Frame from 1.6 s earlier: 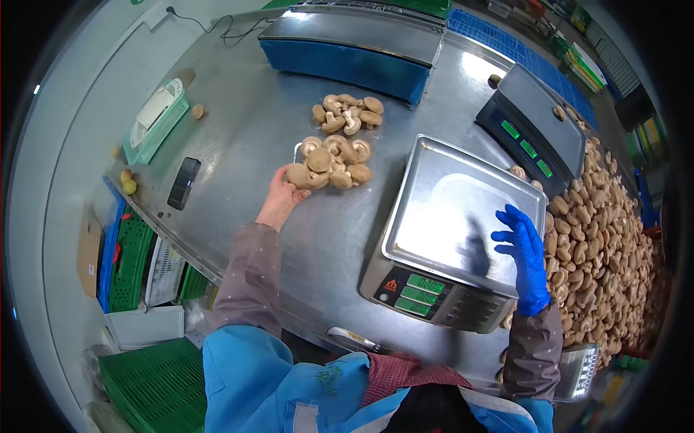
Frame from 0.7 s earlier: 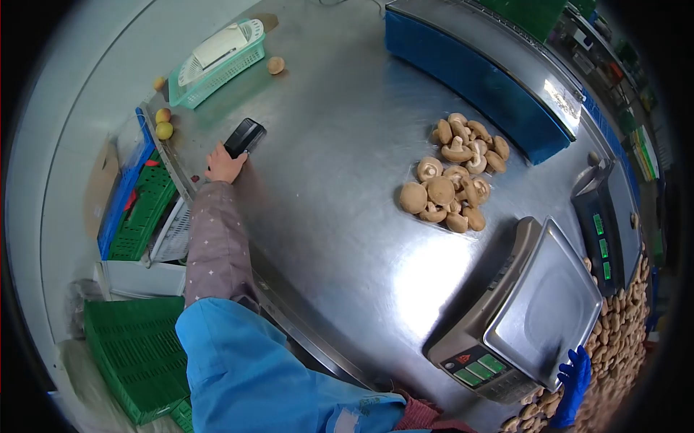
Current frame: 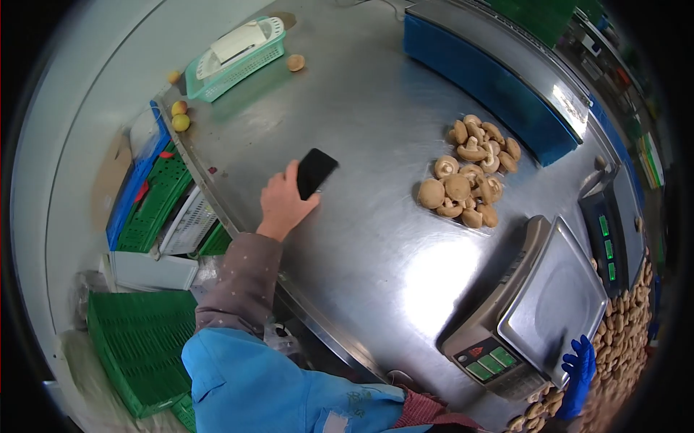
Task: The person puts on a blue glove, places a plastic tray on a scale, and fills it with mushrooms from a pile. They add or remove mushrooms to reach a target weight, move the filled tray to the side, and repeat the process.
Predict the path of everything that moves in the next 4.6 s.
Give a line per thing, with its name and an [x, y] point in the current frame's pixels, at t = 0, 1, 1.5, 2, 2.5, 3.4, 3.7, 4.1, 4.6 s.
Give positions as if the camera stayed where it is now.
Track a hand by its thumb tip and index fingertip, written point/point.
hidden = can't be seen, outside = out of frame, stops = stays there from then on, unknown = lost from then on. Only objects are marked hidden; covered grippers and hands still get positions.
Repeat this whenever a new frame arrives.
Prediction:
clear plastic tray of mushrooms: [485, 145] [485, 145] [485, 145] [485, 145] [485, 145] [485, 145] [485, 145] [484, 146] [486, 126]
brown mushroom: [296, 63] [296, 63] [296, 63] [296, 63] [299, 64] [396, 60] [558, 319] [549, 375] [553, 369]
left hand: [312, 191]/[294, 161] [301, 112]/[283, 92] [315, 79]/[291, 51] [311, 74]/[289, 56] [318, 73]/[298, 56] [414, 68]/[397, 60] [520, 168]/[525, 139] [444, 144]/[445, 138] [448, 121]/[445, 115]
right hand: [585, 350]/[583, 336] [596, 320]/[591, 316] [594, 318]/[590, 318] [593, 318]/[590, 317] [598, 320]/[596, 319] [600, 340]/[601, 332] [603, 304]/[575, 278] [567, 356]/[551, 349] [563, 357]/[554, 345]

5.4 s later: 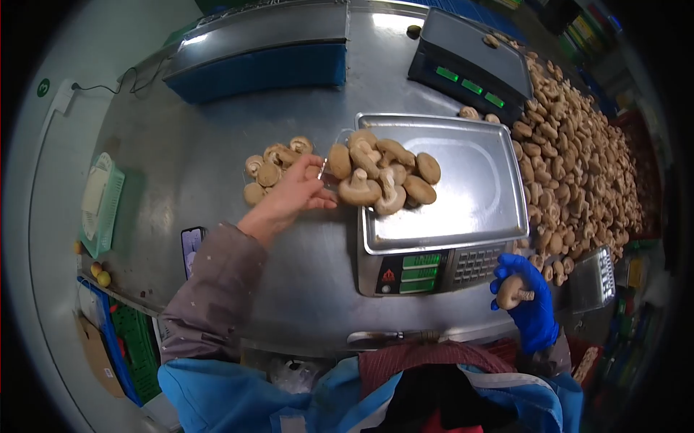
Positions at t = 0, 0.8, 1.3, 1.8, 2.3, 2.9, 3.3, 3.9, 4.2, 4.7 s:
clear plastic tray of mushrooms: [382, 173] [381, 171] [357, 116] [293, 27] [286, 21] stops
brown mushroom: [513, 292] [528, 308] [525, 291] [529, 280] hidden hidden hidden hidden hidden hidden
clear plastic tray: hidden hidden hidden hidden hidden [602, 276] [603, 275] [511, 319] [506, 305] [537, 232]
left hand: [324, 182]/[328, 165] [324, 182]/[324, 162] [305, 144]/[316, 120] [266, 49]/[268, 46] [312, 76]/[309, 70] [498, 280]/[499, 267] [515, 305]/[516, 296] [515, 313]/[510, 298] [508, 311]/[499, 297] [542, 230]/[540, 226]
right hand: [529, 263]/[504, 259] [547, 284]/[519, 275] [544, 265]/[519, 260] [545, 256]/[524, 251] [604, 248]/[601, 241] [598, 291]/[602, 293] [598, 289]/[600, 292] [543, 329]/[557, 305] [532, 295]/[554, 266] [571, 224]/[583, 205]

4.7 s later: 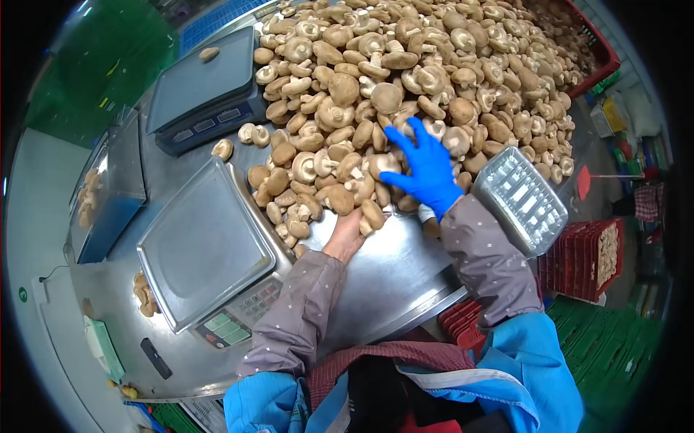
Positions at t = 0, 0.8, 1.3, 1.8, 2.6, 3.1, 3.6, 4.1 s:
clear plastic tray: [382, 198] [314, 265] [187, 268] [181, 279] stops
brown mushroom: hidden [313, 248] [182, 263] [175, 271] [174, 265] [174, 265] [174, 265] [176, 278]
left hand: [368, 202]/[371, 194] [283, 317]/[272, 269] [183, 303]/[170, 276] [191, 302]/[155, 276] [151, 314]/[137, 297] [161, 311]/[143, 293] [173, 290]/[146, 270] [182, 294]/[168, 282]
right hand: [386, 177]/[395, 134] [348, 228]/[334, 195] [171, 281]/[168, 255] [174, 285]/[163, 270] [330, 224]/[330, 208] [190, 251]/[196, 217] [196, 248]/[189, 224] [188, 279]/[177, 251]

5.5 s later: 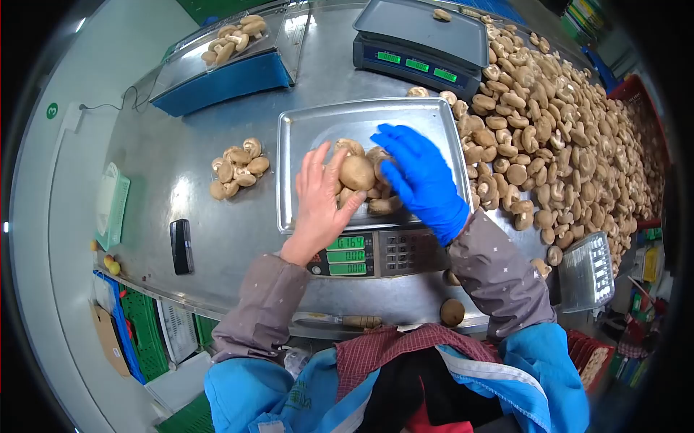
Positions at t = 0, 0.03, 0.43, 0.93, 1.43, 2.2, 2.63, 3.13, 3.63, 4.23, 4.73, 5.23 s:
clear plastic tray: [363, 179] [363, 179] [363, 179] [355, 180] [234, 133] [230, 121] stops
clear plastic tray: hidden hidden hidden hidden hidden hidden hidden [599, 268] [600, 266] [563, 252] [487, 269] [477, 233]
brown mushroom: [452, 312] [452, 312] [452, 312] [452, 312] [452, 312] [452, 312] [452, 312] [452, 312] [521, 283] hidden hidden hidden
brown mushroom: [357, 173] [356, 173] [355, 173] [350, 169] [224, 126] [225, 119] hidden hidden hidden hidden hidden hidden
left hand: [365, 195]/[344, 154] [367, 194]/[347, 153] [357, 191]/[339, 150] [311, 206]/[305, 179] [213, 171]/[205, 149] [210, 146]/[206, 138] [188, 146]/[188, 140] [405, 277]/[417, 265] [488, 293]/[497, 268] [510, 273]/[512, 257] [473, 282]/[472, 277] [481, 234]/[477, 230]
right hand: [386, 173]/[381, 146] [378, 181]/[376, 150] [372, 195]/[379, 145] [398, 169]/[402, 151] [343, 142]/[339, 136] [441, 168]/[437, 165] [568, 240]/[576, 231] [592, 288]/[596, 291] [592, 286]/[595, 289] [570, 294]/[574, 290] [515, 283]/[520, 277] [444, 142]/[445, 132]

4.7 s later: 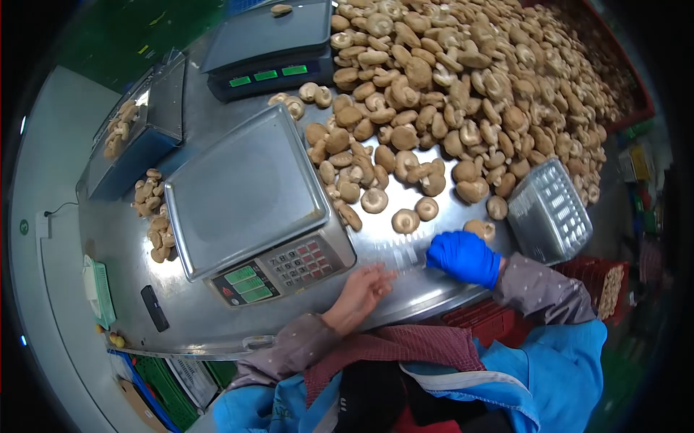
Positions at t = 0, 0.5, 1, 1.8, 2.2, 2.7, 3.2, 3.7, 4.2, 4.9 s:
clear plastic tray: [401, 254] [382, 218] [393, 221] [391, 251] [311, 215] [245, 203] [238, 204] [249, 200] stops
brown mushroom: hidden hidden hidden hidden hidden hidden hidden hidden [294, 144] [223, 206]
left hand: [382, 276]/[386, 268] [376, 221]/[377, 216] [380, 227]/[385, 224] [363, 273]/[373, 258] [285, 250]/[291, 230] [223, 245]/[212, 218] [199, 229]/[189, 205] [209, 236]/[203, 207] [217, 232]/[192, 206] [234, 221]/[216, 189]
right hand: [431, 265]/[435, 256] [302, 143]/[308, 129] [374, 191]/[372, 169] [468, 201]/[478, 174] [297, 282]/[267, 254] [258, 228]/[237, 186] [277, 103]/[265, 93] [316, 127]/[317, 119] [284, 144]/[284, 133] [362, 197]/[351, 171]

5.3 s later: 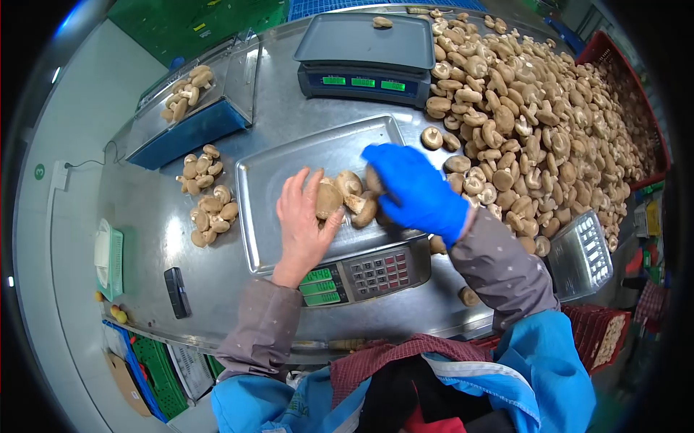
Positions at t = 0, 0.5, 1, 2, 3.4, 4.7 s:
clear plastic tray: [352, 198] [352, 198] [352, 198] [305, 210] [162, 197] [222, 232]
brown mushroom: [327, 199] [331, 200] [321, 202] [295, 201] hidden hidden
brown mushroom: [375, 179] [357, 193] [365, 187] [339, 186] hidden hidden
left hand: [339, 211]/[321, 176] [340, 217]/[325, 179] [233, 219]/[239, 203] [279, 239]/[272, 209] [161, 230]/[162, 226] [403, 267]/[409, 255]
right hand: [379, 201]/[373, 158] [348, 226]/[348, 172] [479, 193]/[463, 178] [351, 195]/[367, 162] [429, 310]/[429, 283] [585, 276]/[591, 277]

